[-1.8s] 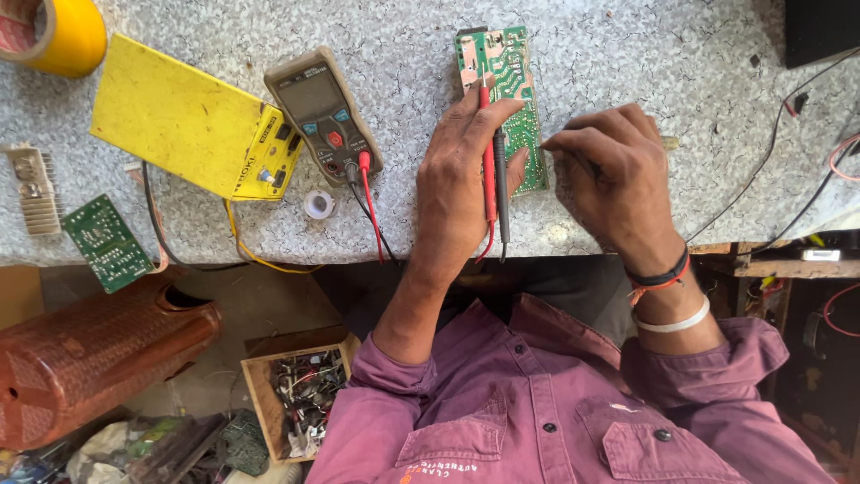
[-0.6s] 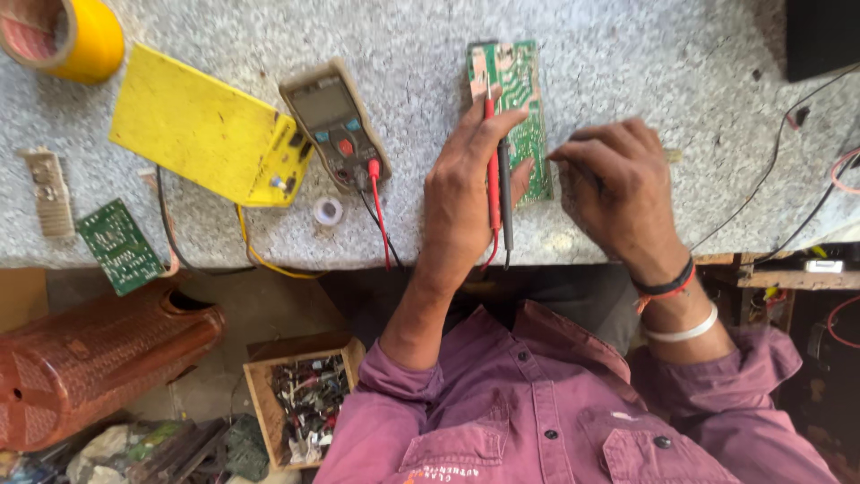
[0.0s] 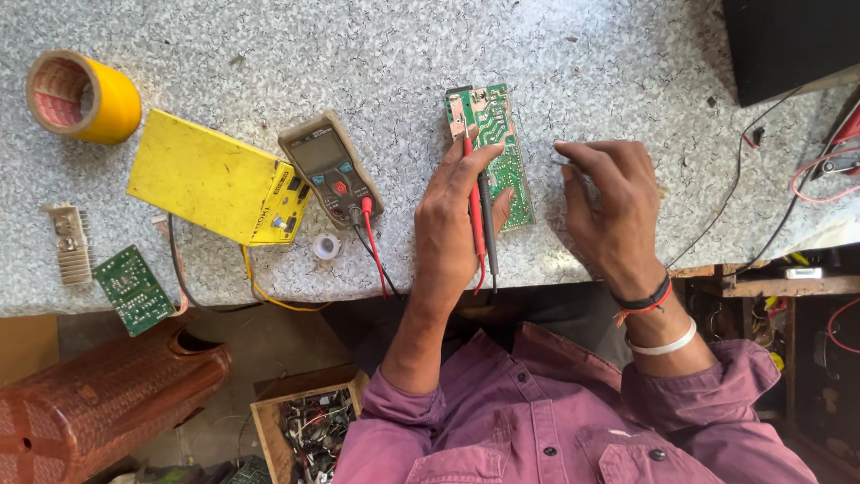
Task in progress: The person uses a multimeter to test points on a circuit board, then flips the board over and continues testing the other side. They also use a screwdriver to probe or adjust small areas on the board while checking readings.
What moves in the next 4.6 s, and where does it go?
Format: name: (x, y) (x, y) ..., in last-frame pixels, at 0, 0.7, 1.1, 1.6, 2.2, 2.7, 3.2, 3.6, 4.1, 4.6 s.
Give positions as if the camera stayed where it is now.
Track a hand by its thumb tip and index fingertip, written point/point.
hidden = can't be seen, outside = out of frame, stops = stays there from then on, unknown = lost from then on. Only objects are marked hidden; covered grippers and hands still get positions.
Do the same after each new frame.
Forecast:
red and black multimeter probes: (480, 210) (478, 207) (477, 207) (477, 207) (477, 209) (478, 208) (476, 205) (459, 208) (466, 207) (473, 205)
left hand: (512, 193)/(496, 144) (512, 186)/(491, 136) (509, 186)/(491, 139) (511, 187)/(490, 139) (511, 188)/(491, 139) (513, 184)/(494, 140) (517, 185)/(485, 132) (488, 177)/(466, 126) (486, 176)/(479, 136) (509, 183)/(485, 140)
right hand: (569, 167)/(562, 145) (538, 222)/(523, 187) (525, 220)/(523, 188) (521, 219)/(521, 193) (521, 211)/(530, 189) (544, 201)/(541, 178) (546, 190)/(532, 168) (543, 191)/(531, 169) (545, 185)/(542, 171) (558, 184)/(552, 174)

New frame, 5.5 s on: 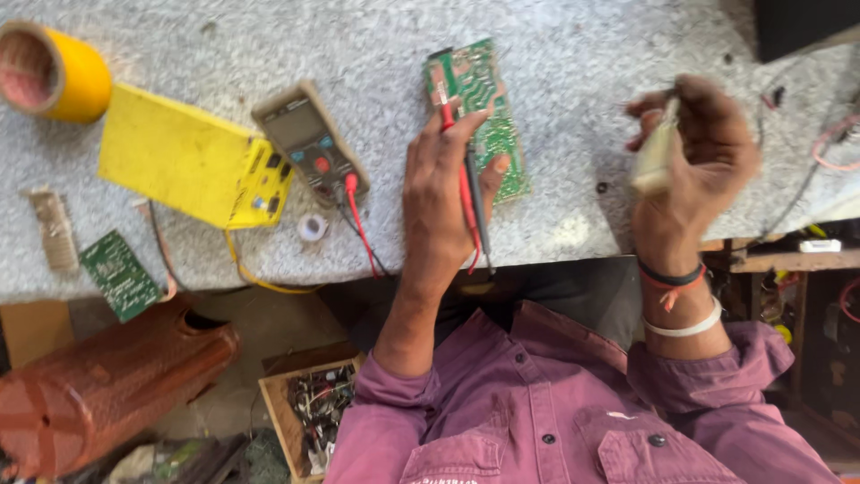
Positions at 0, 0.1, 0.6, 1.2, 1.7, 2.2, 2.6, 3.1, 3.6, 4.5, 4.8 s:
clear-handled tester screwdriver: (660, 145) (756, 128) (673, 217) (686, 190) (603, 175) stops
small black washer: (602, 188) (602, 188) (601, 190) (629, 83) stops
right hand: (660, 111)/(676, 89) (686, 112)/(669, 92) (604, 190)/(614, 192) (658, 137)/(646, 137) (548, 169)/(548, 160) (545, 167)/(541, 164) (544, 171)/(539, 169) (543, 174)/(541, 164) (541, 167)/(541, 159) (556, 155)/(541, 172) (554, 157)/(540, 160)

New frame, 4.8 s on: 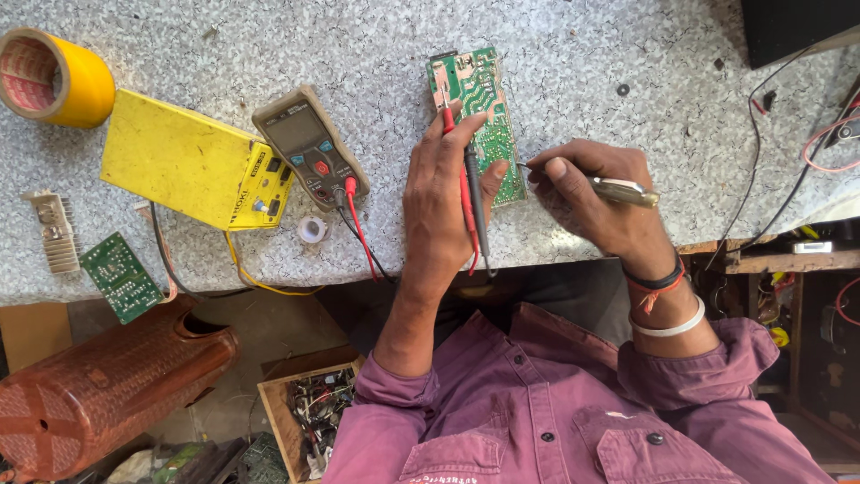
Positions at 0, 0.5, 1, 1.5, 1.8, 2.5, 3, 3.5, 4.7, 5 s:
clear-handled tester screwdriver: (595, 184) (591, 181) (583, 181) (582, 182) (581, 183) (580, 182) (579, 181) (700, 142) (678, 123) (678, 125)
right hand: (551, 160)/(537, 164) (544, 163)/(538, 159) (537, 168)/(533, 157) (538, 167)/(532, 156) (537, 165)/(531, 157) (535, 168)/(532, 156) (535, 170)/(531, 158) (725, 103)/(671, 70) (685, 85)/(632, 66) (684, 86)/(631, 66)

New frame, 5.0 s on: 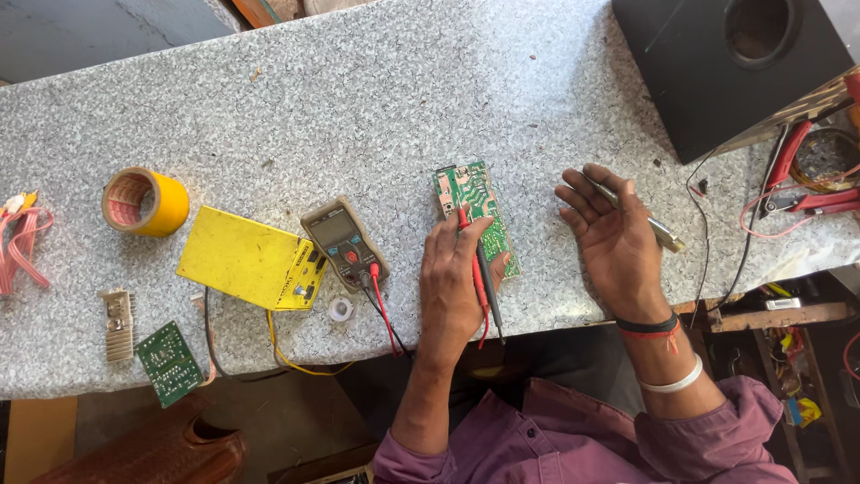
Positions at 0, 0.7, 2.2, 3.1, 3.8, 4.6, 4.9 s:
clear-handled tester screwdriver: (636, 212) (634, 215) (626, 220) (620, 224) (613, 212) (556, 243) (558, 245)
right hand: (633, 183)/(590, 171) (628, 184)/(587, 173) (620, 190)/(578, 180) (619, 192)/(569, 198) (606, 186)/(560, 169) (518, 222)/(506, 209) (522, 229)/(511, 209)

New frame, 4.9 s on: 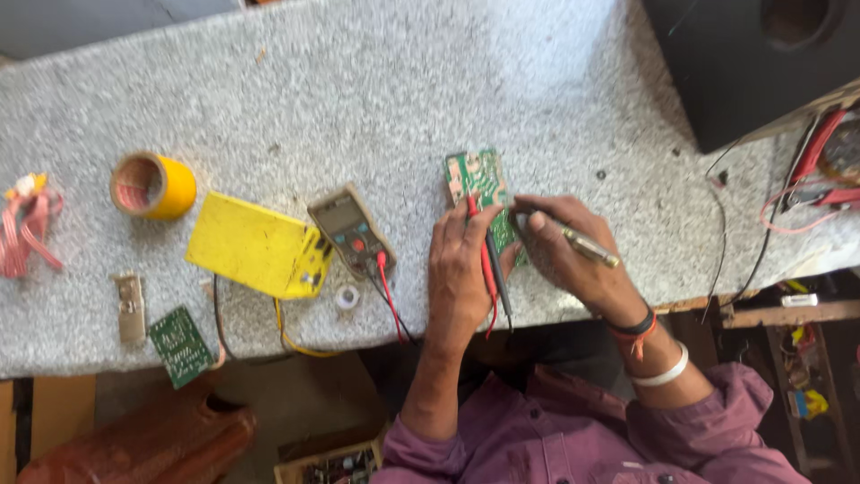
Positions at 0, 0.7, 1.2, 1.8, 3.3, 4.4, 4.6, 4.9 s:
red and black multimeter probes: (490, 261) (490, 257) (471, 259) (456, 262) (454, 264) (479, 264) stops
clear-handled tester screwdriver: (570, 235) (579, 231) (576, 234) (572, 233) (560, 240) (559, 252) (558, 253) (568, 246)
left hand: (516, 247)/(496, 201) (522, 246)/(496, 203) (499, 227)/(480, 202) (477, 229)/(468, 200) (477, 233)/(467, 199) (507, 238)/(493, 193) (505, 235)/(489, 191) (504, 237)/(483, 188)
right hand: (533, 219)/(522, 197) (537, 220)/(538, 205) (536, 222)/(534, 203) (535, 223)/(534, 201) (529, 220)/(523, 200) (524, 240)/(516, 220) (522, 243)/(514, 222) (534, 235)/(521, 216)

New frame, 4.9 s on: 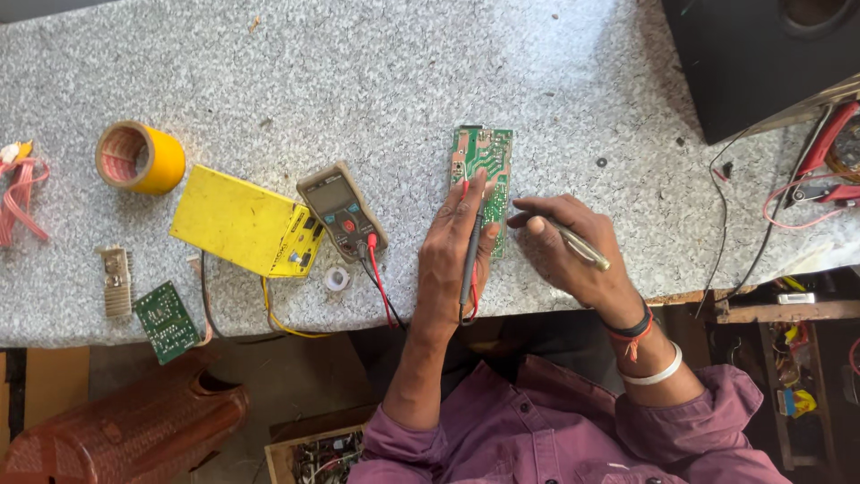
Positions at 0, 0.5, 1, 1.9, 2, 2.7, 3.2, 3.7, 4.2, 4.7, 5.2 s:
clear-handled tester screwdriver: (564, 235) (595, 234) (577, 242) (581, 249) (579, 249) (570, 242) (581, 246) (623, 212) (602, 222) (593, 232) (584, 231)
left hand: (500, 224)/(480, 172) (482, 218)/(453, 171) (481, 220)/(455, 173) (500, 223)/(479, 179) (495, 223)/(476, 180) (497, 224)/(480, 181) (507, 230)/(489, 185) (514, 240)/(489, 220) (518, 239)/(490, 218) (518, 237)/(490, 220) (513, 242)/(488, 220)
right hand: (530, 223)/(518, 203) (579, 209)/(533, 200) (540, 230)/(551, 220) (545, 239)/(550, 237) (543, 239)/(548, 237) (537, 231)/(534, 222) (545, 237)/(540, 230) (596, 208)/(598, 200) (574, 223)/(574, 218) (555, 239)/(557, 226) (549, 226)/(553, 221)

